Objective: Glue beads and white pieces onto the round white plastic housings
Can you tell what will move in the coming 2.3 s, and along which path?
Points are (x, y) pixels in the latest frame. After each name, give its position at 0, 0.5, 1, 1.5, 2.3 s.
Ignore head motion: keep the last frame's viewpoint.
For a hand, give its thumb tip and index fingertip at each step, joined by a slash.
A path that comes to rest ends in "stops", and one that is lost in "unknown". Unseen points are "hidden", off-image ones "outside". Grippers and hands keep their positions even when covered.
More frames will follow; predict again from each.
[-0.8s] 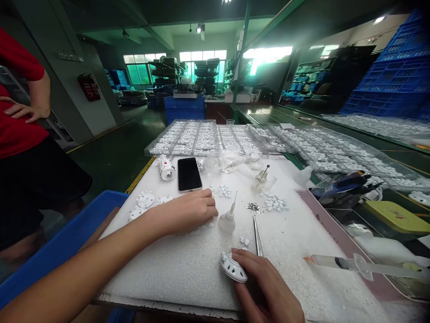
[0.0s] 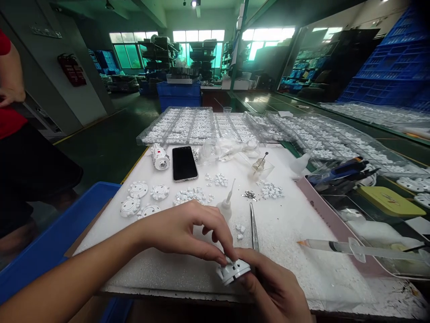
round white plastic housing: (234, 272) (244, 283) (241, 266) (242, 255) (235, 267)
left hand: (225, 265)/(239, 264) (236, 273)/(247, 276) (231, 242)/(249, 254) (236, 259)/(249, 229) (231, 272)/(234, 254)
right hand: (239, 269)/(227, 256) (246, 260)/(231, 264) (246, 249)/(240, 248) (247, 255)/(246, 248) (243, 269)/(243, 254)

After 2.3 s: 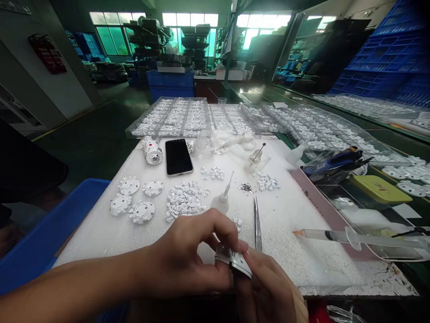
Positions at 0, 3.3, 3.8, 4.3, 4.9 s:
round white plastic housing: (234, 262) (204, 225) stops
translucent glue squeeze bottle: (220, 203) hidden hidden (309, 274) (227, 201)
left hand: (230, 268)/(234, 251) (204, 220)/(203, 199) stops

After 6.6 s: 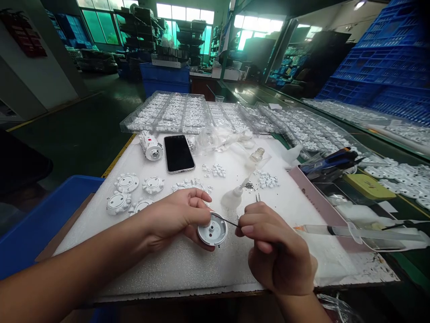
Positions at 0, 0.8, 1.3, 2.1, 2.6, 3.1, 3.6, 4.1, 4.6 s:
round white plastic housing: (212, 230) (212, 229) (211, 228) (210, 225) (205, 197) (259, 262) (250, 262) (273, 237) (270, 240)
thin metal applicator rod: (252, 231) (256, 231) (264, 179) (268, 145) (262, 146) stops
left hand: (213, 223)/(211, 201) (210, 222)/(211, 199) (209, 221)/(211, 198) (210, 218)/(209, 194) (203, 198)/(199, 177) (256, 285)/(261, 279) (222, 225)/(249, 222) (216, 180)/(219, 180) (217, 175)/(219, 179)
right hand: (252, 240)/(241, 234) (266, 241)/(249, 232) unknown

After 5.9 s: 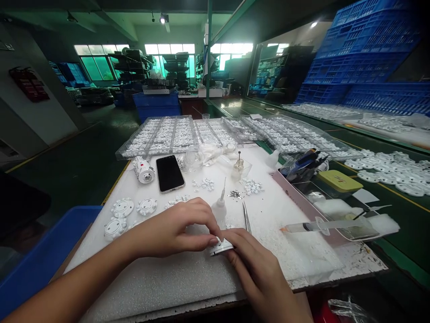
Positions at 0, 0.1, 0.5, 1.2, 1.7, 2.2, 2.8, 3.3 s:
round white plastic housing: (222, 247) (222, 246) (223, 245) (227, 242) (233, 245) (230, 250) stops
left hand: (217, 242)/(223, 245) (218, 242)/(224, 243) (220, 240)/(228, 242) (222, 250)/(238, 234) (228, 243)/(241, 236) (231, 244)/(239, 237) (230, 247)/(239, 240) (224, 253)/(250, 237)
right hand: (230, 247)/(214, 237) (229, 247)/(215, 236) (231, 247)/(218, 235) (235, 245)/(228, 239) (235, 245)/(229, 235) (232, 253)/(225, 239) (234, 251)/(226, 240) (233, 251)/(230, 241)

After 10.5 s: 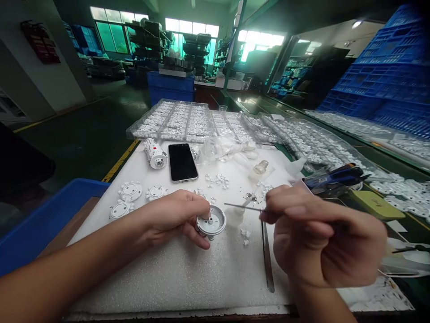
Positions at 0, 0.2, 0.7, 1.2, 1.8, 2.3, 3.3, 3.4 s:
round white plastic housing: (211, 221) (212, 222) (211, 222) (212, 222) (211, 225) (215, 223) (298, 271) (307, 266)
thin metal applicator rod: (282, 214) (259, 224) (265, 222) (338, 171) (278, 157) (266, 161) (278, 163) (278, 163)
left hand: (213, 218)/(212, 220) (214, 218)/(212, 220) (215, 218)/(215, 222) (214, 218)/(216, 224) (214, 220)/(218, 225) (223, 214)/(221, 218) (255, 277)/(268, 255) (247, 264)/(258, 255)
right hand: (300, 229)/(274, 222) (259, 230)/(250, 226) (284, 228)/(263, 227) (406, 166)/(377, 172) (286, 148)/(280, 151) (268, 160)/(270, 157) (284, 283)/(294, 250) (295, 273)/(304, 244)

